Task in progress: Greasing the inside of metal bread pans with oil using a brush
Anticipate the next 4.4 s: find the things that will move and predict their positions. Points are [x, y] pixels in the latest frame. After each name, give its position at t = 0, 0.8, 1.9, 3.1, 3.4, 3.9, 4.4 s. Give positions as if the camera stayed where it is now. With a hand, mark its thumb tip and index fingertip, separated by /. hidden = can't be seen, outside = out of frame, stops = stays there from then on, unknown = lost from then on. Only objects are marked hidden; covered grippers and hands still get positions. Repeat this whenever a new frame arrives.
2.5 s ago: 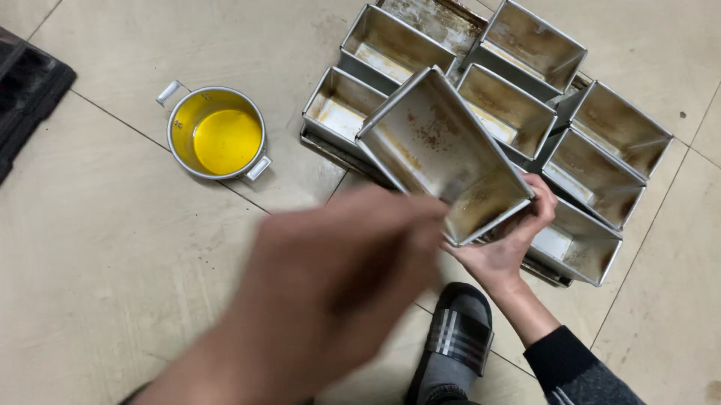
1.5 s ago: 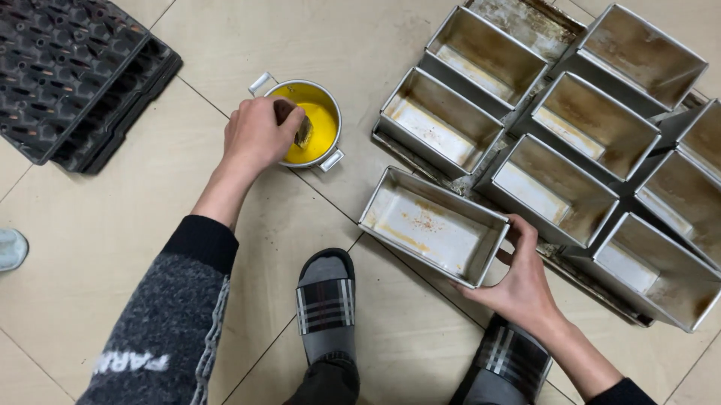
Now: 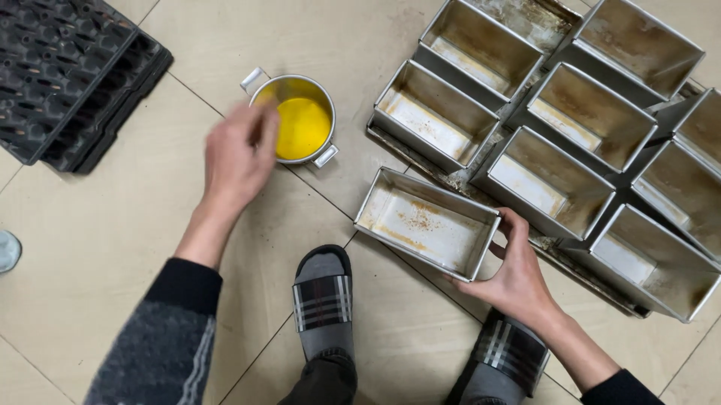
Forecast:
metal bread pan: [427, 224] [427, 226] [423, 226] [443, 228] [443, 225] [431, 224] [440, 224]
small basting brush: [264, 117] [356, 171] [464, 266] [453, 250] [449, 252] [463, 264] hidden
left hand: [273, 115]/[274, 111] [342, 180]/[361, 158] [446, 295]/[449, 293] [447, 277]/[463, 270] [441, 275]/[455, 272] [438, 304]/[440, 313] [453, 327]/[460, 329]
right hand: [454, 282]/[502, 210] [460, 282]/[493, 205] [451, 292]/[492, 226] [470, 292]/[514, 222] [471, 293]/[512, 222] [465, 289]/[506, 220] [469, 284]/[511, 221]

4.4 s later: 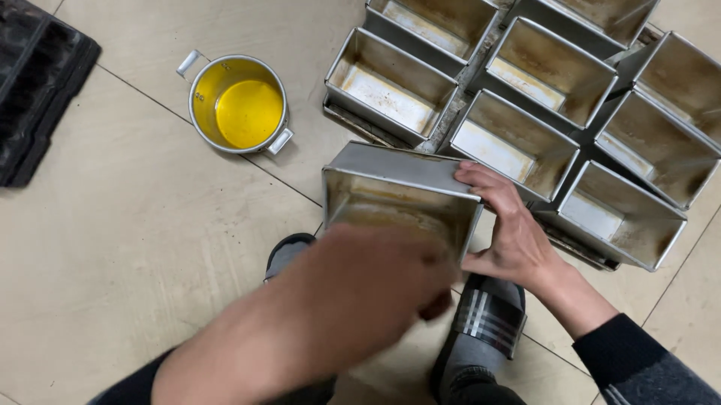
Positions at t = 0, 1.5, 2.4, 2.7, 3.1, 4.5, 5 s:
small basting brush: hidden [400, 218] [298, 153] [223, 108] [234, 105] [265, 123] [345, 237]
left hand: [418, 306]/[425, 307] [396, 251]/[411, 238] [288, 156]/[300, 145] [218, 94]/[224, 95] [233, 88]/[234, 102] [250, 120]/[261, 112] [364, 254]/[358, 252]
right hand: [438, 258]/[472, 190] [448, 266]/[483, 187] [445, 260]/[478, 177] [446, 258]/[475, 171] [443, 261]/[467, 174] [448, 251]/[475, 166] [448, 261]/[472, 185]

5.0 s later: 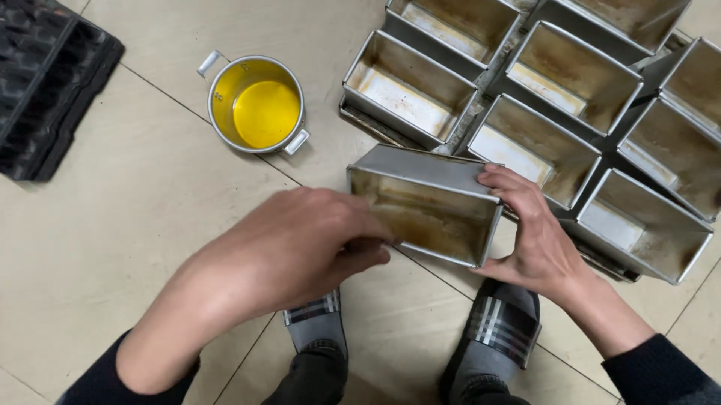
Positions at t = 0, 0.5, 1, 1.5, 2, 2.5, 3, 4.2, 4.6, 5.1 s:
metal bread pan: [426, 206] [415, 204] [410, 206] [403, 207] [416, 202] [412, 205] [420, 201] [407, 201] [421, 206] [402, 221]
small basting brush: [363, 241] [373, 225] [382, 220] [380, 228] [378, 240] [377, 208] hidden [454, 233] [341, 162] [252, 106]
left hand: [382, 258]/[376, 257] [386, 226]/[368, 230] [391, 217]/[364, 228] [364, 222]/[368, 235] [383, 233]/[366, 241] [357, 228]/[362, 241] [374, 254]/[352, 265] [416, 275]/[436, 275] [384, 223]/[402, 211] [252, 92]/[255, 92]
right hand: [464, 268]/[492, 191] [454, 267]/[486, 188] [446, 268]/[472, 187] [441, 266]/[469, 188] [452, 264]/[481, 185] [449, 269]/[485, 192] [459, 262]/[491, 188] [440, 276]/[488, 194] [456, 263]/[493, 177] [440, 263]/[470, 186]

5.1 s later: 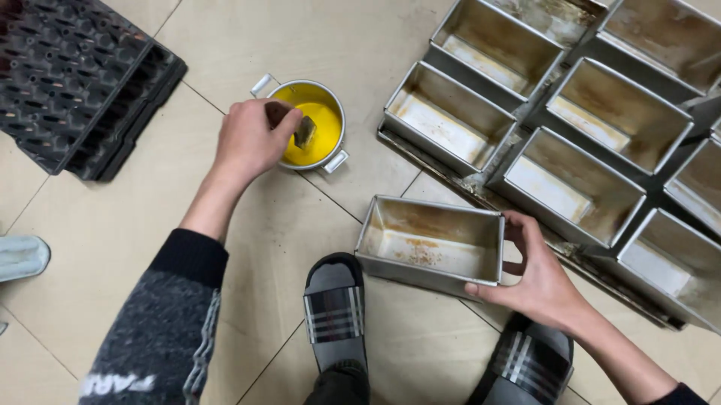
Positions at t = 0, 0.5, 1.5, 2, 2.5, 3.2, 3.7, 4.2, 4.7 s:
metal bread pan: [430, 245] [425, 248] [437, 295] [448, 299] [450, 304] [468, 301] [469, 304] [464, 310] [467, 303]
small basting brush: [295, 126] [284, 101] [454, 256] [463, 238] [466, 255] [469, 276] [477, 260] [489, 270] [471, 230]
left hand: [297, 113]/[299, 113] [285, 90]/[289, 91] [479, 262]/[468, 270] [500, 249]/[479, 264] [499, 292]/[483, 296] [493, 280]/[483, 283] [511, 261]/[496, 279] [514, 278]/[499, 288] [516, 228]/[504, 234]
right hand: [467, 292]/[502, 216] [464, 291]/[496, 217] [485, 318]/[487, 233] [511, 314]/[494, 236] [517, 326]/[506, 238] [530, 324]/[520, 234] [531, 321]/[516, 236] [532, 327]/[515, 240] [533, 321]/[513, 236]

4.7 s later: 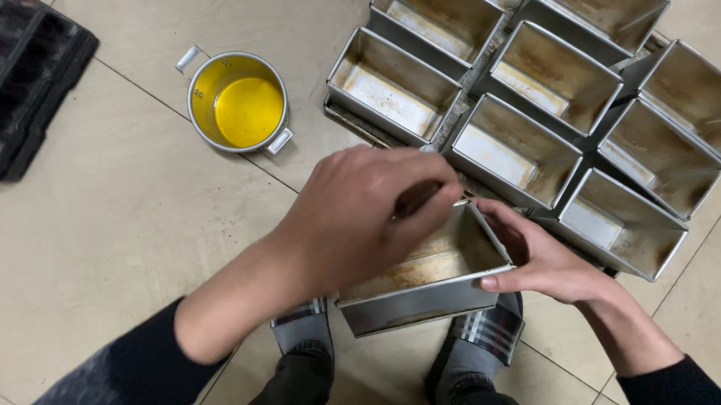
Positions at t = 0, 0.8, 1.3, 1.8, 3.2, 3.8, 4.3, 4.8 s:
metal bread pan: [424, 273] [447, 264] [424, 274] [422, 263] [397, 237] [402, 235] [412, 234] [413, 245]
small basting brush: [415, 199] [416, 272] [432, 212] [361, 133] [225, 120] [222, 110] [358, 232] [359, 223]
left hand: [456, 193]/[448, 201] [440, 275]/[431, 280] [462, 212]/[445, 226] [355, 124]/[364, 138] [229, 126]/[234, 113] [223, 116]/[228, 109] [370, 244]/[367, 245] [369, 225]/[355, 241]
right hand: [484, 283]/[464, 203] [501, 282]/[476, 199] [482, 284]/[463, 203] [488, 275]/[473, 201] [447, 253]/[445, 193] [452, 253]/[454, 190] [466, 260]/[461, 183] [466, 268]/[460, 185]

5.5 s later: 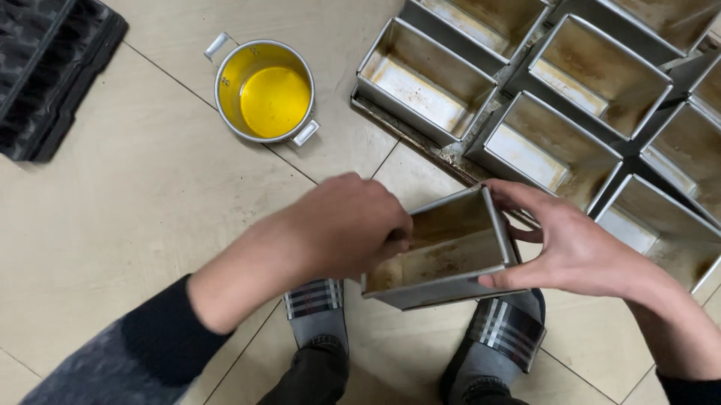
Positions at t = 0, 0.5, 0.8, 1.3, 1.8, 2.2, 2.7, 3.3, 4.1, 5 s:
metal bread pan: [442, 250] [447, 251] [451, 250] [444, 252] [448, 252] [444, 255] [436, 271] [433, 271] [436, 270] [453, 261]
small basting brush: [398, 236] [412, 259] [406, 246] [401, 251] [393, 200] [396, 188] [439, 247] [431, 187] [424, 185] [409, 223]
left hand: [401, 242]/[397, 251] [426, 270]/[419, 273] [426, 257]/[413, 261] [417, 263]/[408, 268] [411, 207]/[387, 229] [430, 195]/[409, 216] [463, 258]/[434, 268] [468, 186]/[457, 205] [464, 180]/[457, 191] [451, 222]/[421, 241]
right hand: [486, 283]/[482, 185] [489, 284]/[484, 182] [497, 277]/[493, 183] [496, 280]/[486, 184] [505, 270]/[492, 187] [502, 272]/[489, 191] [495, 278]/[475, 196] [494, 280]/[474, 200] [499, 281]/[472, 204] [516, 278]/[492, 198]

